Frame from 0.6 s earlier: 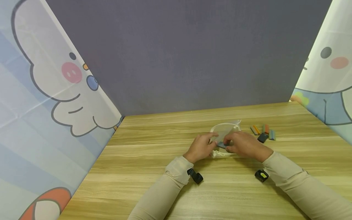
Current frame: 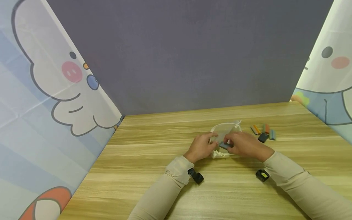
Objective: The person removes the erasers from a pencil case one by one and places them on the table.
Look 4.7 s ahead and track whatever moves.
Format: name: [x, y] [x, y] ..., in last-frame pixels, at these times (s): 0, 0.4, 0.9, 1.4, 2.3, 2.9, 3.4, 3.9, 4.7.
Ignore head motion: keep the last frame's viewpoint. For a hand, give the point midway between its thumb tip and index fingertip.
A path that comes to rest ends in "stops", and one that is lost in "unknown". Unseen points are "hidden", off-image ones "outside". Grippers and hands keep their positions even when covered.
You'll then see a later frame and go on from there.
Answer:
blue-gray eraser: [224, 146] [226, 146] [228, 146] [227, 142] [225, 136] [229, 131] [233, 127] [241, 122] [249, 119]
left hand: [220, 140] [220, 140] [220, 140] [219, 139] [216, 138] stops
right hand: [228, 149] [227, 149] [227, 149] [226, 146] [227, 138] [230, 132] [234, 128] [243, 122] [251, 118]

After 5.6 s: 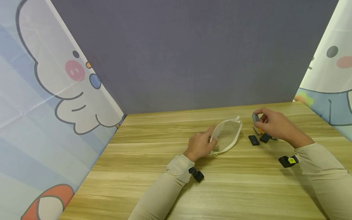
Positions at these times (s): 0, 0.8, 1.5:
blue-gray eraser: [256, 119] [254, 125] [254, 127]
left hand: [218, 133] [218, 140] [215, 138]
right hand: [256, 118] [256, 126] [256, 128]

